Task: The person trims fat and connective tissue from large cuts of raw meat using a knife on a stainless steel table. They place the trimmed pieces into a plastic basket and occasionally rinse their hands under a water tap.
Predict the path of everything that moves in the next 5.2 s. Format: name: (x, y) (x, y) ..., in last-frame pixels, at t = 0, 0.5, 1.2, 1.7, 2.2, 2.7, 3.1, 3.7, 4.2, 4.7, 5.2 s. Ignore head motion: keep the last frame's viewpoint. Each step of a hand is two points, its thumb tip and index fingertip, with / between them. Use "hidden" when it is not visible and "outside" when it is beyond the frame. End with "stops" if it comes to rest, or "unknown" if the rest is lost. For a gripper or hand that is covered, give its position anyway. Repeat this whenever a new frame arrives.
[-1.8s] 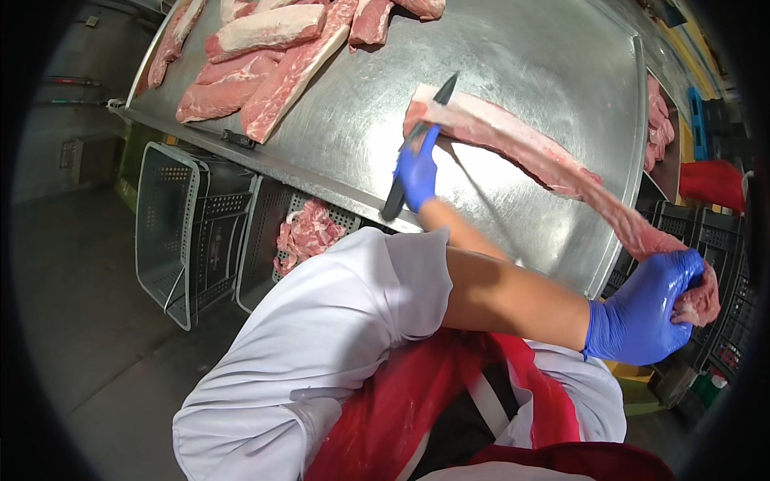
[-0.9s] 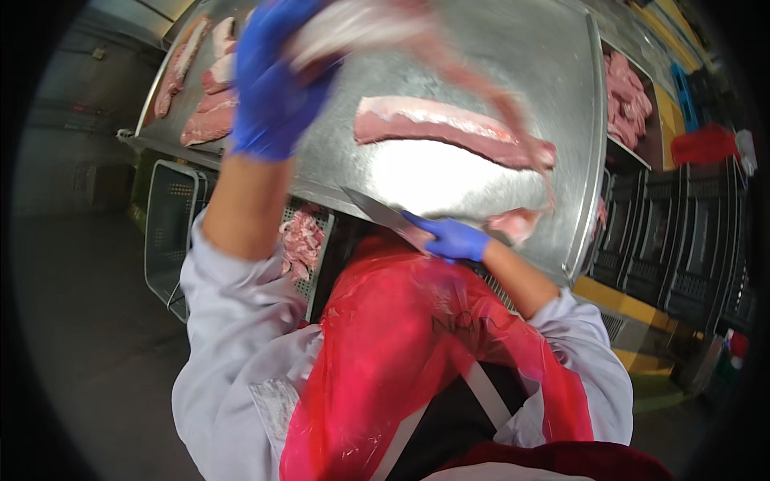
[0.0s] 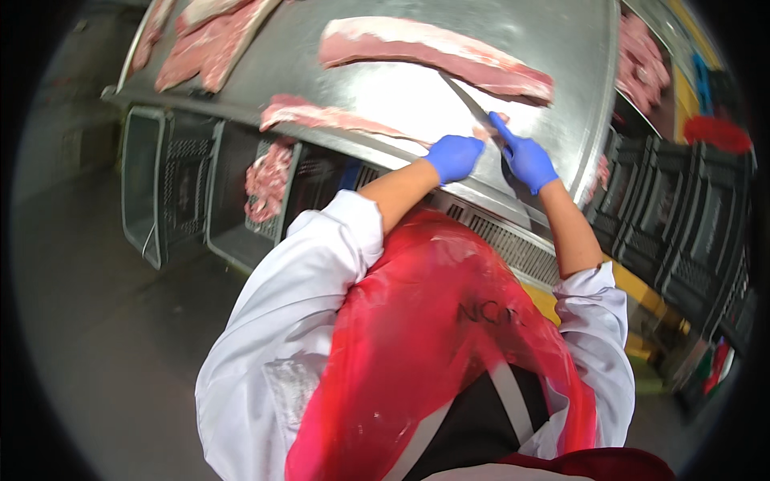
large knife with black handle: (484, 120) (498, 144) (399, 112) (373, 104) (436, 121) (544, 228) (568, 227) (560, 68) (525, 81) (496, 69) (485, 90)
long strip of fat and meat: (373, 126) (267, 76) (321, 95) (309, 115) outside hidden hidden hidden hidden hidden hidden
small meat scrap: (496, 121) (496, 121) (496, 121) (496, 121) (496, 121) (496, 121) (352, 84) (262, 100) (306, 90) stops
short lean meat trimming: hidden hidden (395, 91) (395, 91) (395, 91) (635, 157) hidden hidden hidden hidden hidden
left hand: (469, 154)/(475, 145) outside (351, 101)/(349, 78) (364, 119)/(367, 120) outside (660, 151)/(659, 141) (348, 91)/(346, 85) (296, 105)/(291, 101) (470, 98)/(473, 104) (461, 99)/(464, 104) (466, 99)/(466, 104)
right hand: (507, 147)/(494, 114) (527, 169)/(514, 135) (422, 139)/(415, 102) (406, 134)/(384, 103) (460, 162)/(459, 121) (535, 249)/(561, 226) (554, 248)/(581, 228) (557, 73)/(575, 50) (518, 97)/(538, 76) (504, 92)/(504, 52) (530, 104)/(498, 84)

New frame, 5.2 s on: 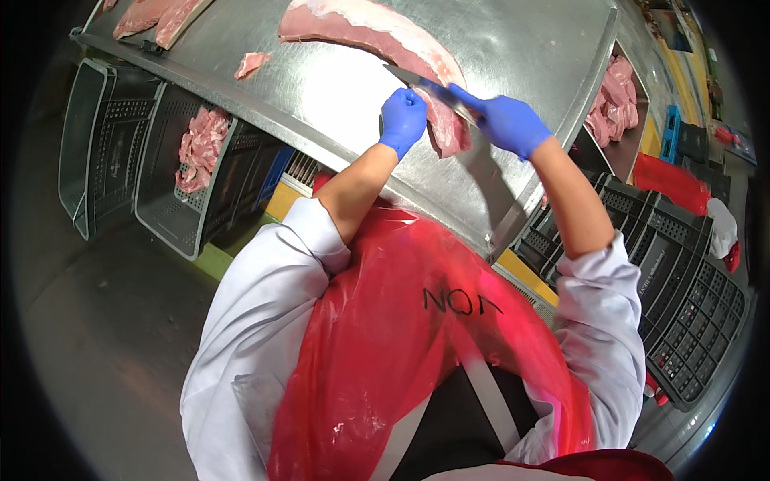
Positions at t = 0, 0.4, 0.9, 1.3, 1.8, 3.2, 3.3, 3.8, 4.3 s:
large knife with black handle: (443, 96) (444, 101) (462, 122) (489, 101) (402, 116) (387, 124) (366, 125) (214, 108) (221, 107)
honing steel with black handle: (144, 44) (144, 44) (144, 44) (144, 44) (144, 44) (141, 57) (152, 62) (221, 95) (224, 96)
left hand: (419, 99)/(419, 104) (420, 102)/(417, 106) (425, 112)/(421, 114) (422, 126)/(417, 121) (433, 144)/(430, 140) (169, 42)/(170, 47) (171, 66)/(171, 74) (201, 161)/(200, 158) (202, 161)/(203, 156)
right hand: (488, 119)/(458, 92) (484, 130)/(456, 94) (498, 144)/(470, 113) (518, 143)/(507, 97) (475, 153)/(446, 120) (379, 184)/(399, 145) (353, 172)/(372, 137) (237, 120)/(227, 89) (247, 103)/(233, 80)

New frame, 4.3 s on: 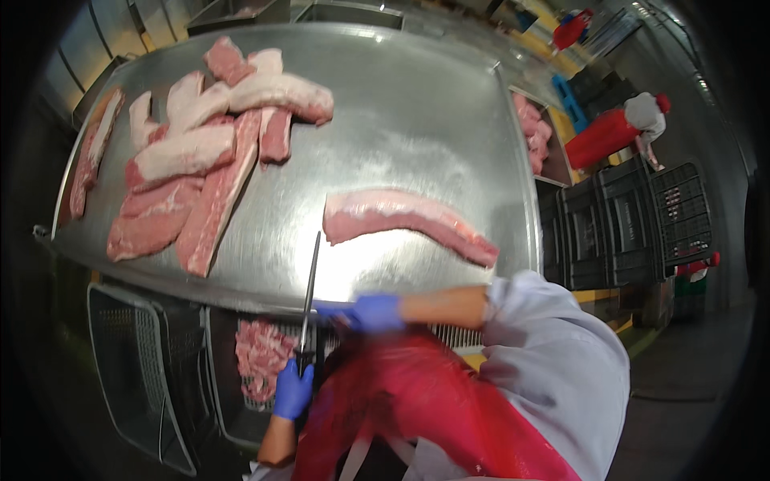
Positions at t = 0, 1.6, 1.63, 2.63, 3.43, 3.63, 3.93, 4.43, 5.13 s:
large knife with black handle: (315, 316) (423, 319) (431, 321) (527, 212) (501, 210) (500, 236) (495, 214) (495, 249) (496, 221)
long pork loin: (411, 214) (411, 214) (411, 214) (421, 216) (426, 211) (423, 212) (425, 207) (432, 217) (408, 216)
honing steel with black handle: (308, 307) (304, 342) (277, 326) (195, 272) stops
long pale strip of fat: hidden hidden hidden hidden hidden hidden hidden (477, 200) (451, 199)
left hand: (311, 366)/(304, 362) (304, 362)/(296, 359) (287, 358)/(283, 357) (431, 222)/(419, 201) (479, 210)/(473, 209) (478, 208)/(474, 207) (482, 205)/(478, 204) (481, 191)/(477, 191) (447, 199)/(451, 186)
right hand: (339, 305)/(313, 290) (454, 313)/(459, 318) (459, 314)/(464, 320) (518, 216)/(514, 218) (501, 221)/(503, 207) (504, 249)/(503, 228) (497, 234)/(495, 215) (499, 261)/(494, 239) (497, 235)/(496, 214)

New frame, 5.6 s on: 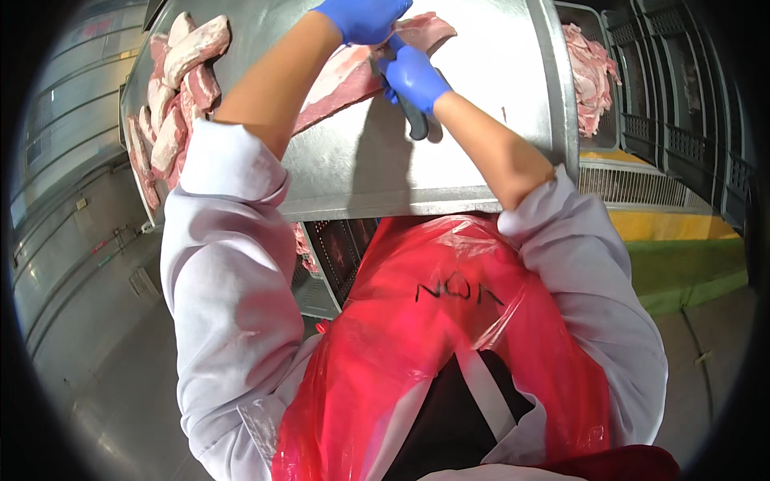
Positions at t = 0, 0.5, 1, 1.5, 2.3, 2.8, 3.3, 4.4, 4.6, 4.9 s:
large knife with black handle: (387, 60) (364, 128) (319, 103) (289, 123) (259, 173) (232, 219) (330, 190) (314, 149) (327, 141) (359, 121)
long pale strip of fat: (397, 26) (378, 34) (324, 76) (321, 69) (318, 73) hidden (351, 172) (320, 201) stops
left hand: (383, 24)/(380, 17) (395, 18)/(388, 9) (409, 28)/(398, 17) (363, 42)/(341, 28) (175, 134)/(165, 73) (95, 177)/(57, 150) (324, 199)/(313, 195) (313, 215)/(293, 214) (325, 247)/(312, 246) (343, 226)/(327, 220)
right hand: (386, 82)/(386, 50) (367, 128)/(369, 92) (330, 119)/(338, 85) (304, 125)/(316, 91) (277, 168)/(283, 138) (300, 231)/(287, 210) (379, 185)/(357, 170) (339, 150)/(327, 112) (358, 137)/(338, 109) (400, 122)/(393, 81)

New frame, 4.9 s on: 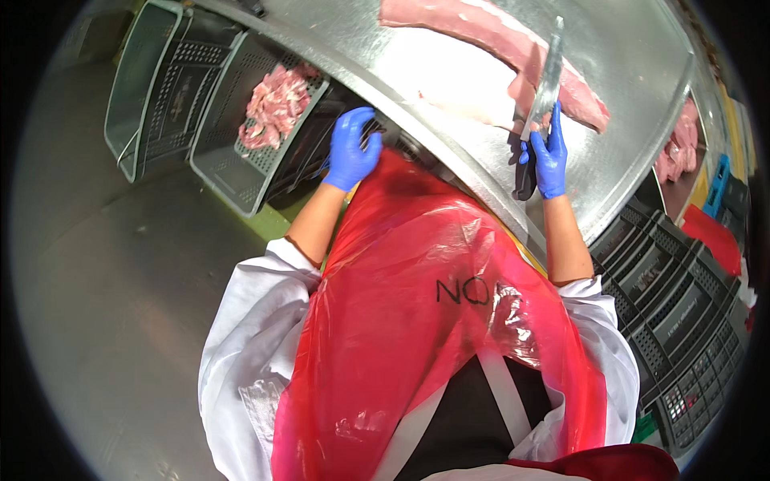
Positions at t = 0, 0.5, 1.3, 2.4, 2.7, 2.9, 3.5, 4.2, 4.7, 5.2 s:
large knife with black handle: (541, 106) (613, 252) (558, 194) hidden hidden hidden (544, 189) (544, 189) (544, 189) hidden
long pale strip of fat: (469, 106) (574, 126) hidden hidden hidden hidden hidden hidden hidden hidden
small pale pink meat piece: hidden hidden hidden hidden hidden (378, 154) (343, 207) (537, 384) (564, 394) (567, 401)
left hand: (377, 133)/(372, 113) (552, 115)/(550, 113) (402, 97)/(408, 88) (377, 168)/(370, 164) (378, 172)/(377, 173) (378, 165)/(376, 159) (340, 216)/(342, 210) (527, 385)/(535, 386) (564, 397)/(569, 397) (596, 387)/(600, 385)
right hand: (534, 129)/(554, 105) (591, 254)/(616, 253) (545, 214)/(567, 194) (598, 216)/(610, 202) (598, 216)/(607, 197) (580, 200)/(593, 180) (517, 263)/(545, 244) (532, 394)/(539, 367) (566, 393)/(572, 386) (571, 403)/(576, 398)

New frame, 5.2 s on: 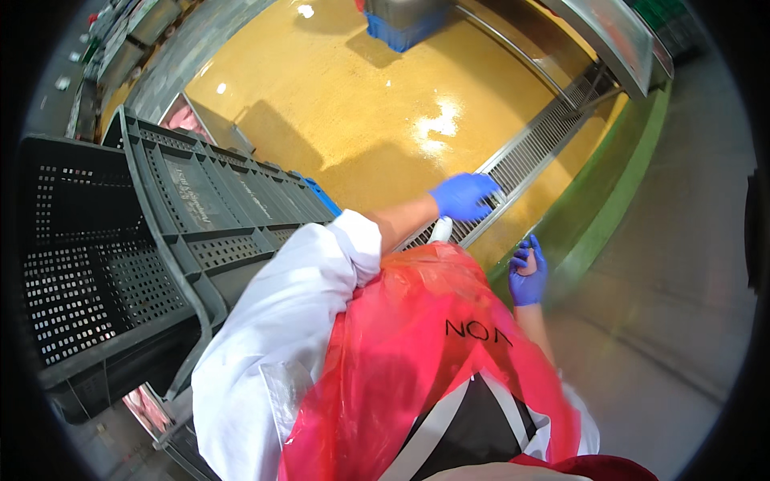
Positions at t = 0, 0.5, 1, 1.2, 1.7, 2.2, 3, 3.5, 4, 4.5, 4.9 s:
small pale pink meat piece: (527, 262) (492, 114) (387, 13) outside outside outside outside outside outside outside outside
left hand: (485, 210)/(492, 190) (321, 178)/(316, 182) (260, 83)/(258, 88) (226, 90)/(224, 97) (234, 116)/(234, 124) (188, 16)/(188, 20) outside/(204, 4) outside outside outside outside
right hand: (538, 249)/(532, 235) (488, 102)/(481, 94) (471, 103)/(467, 101) (445, 84)/(441, 84) outside outside outside outside outside outside outside

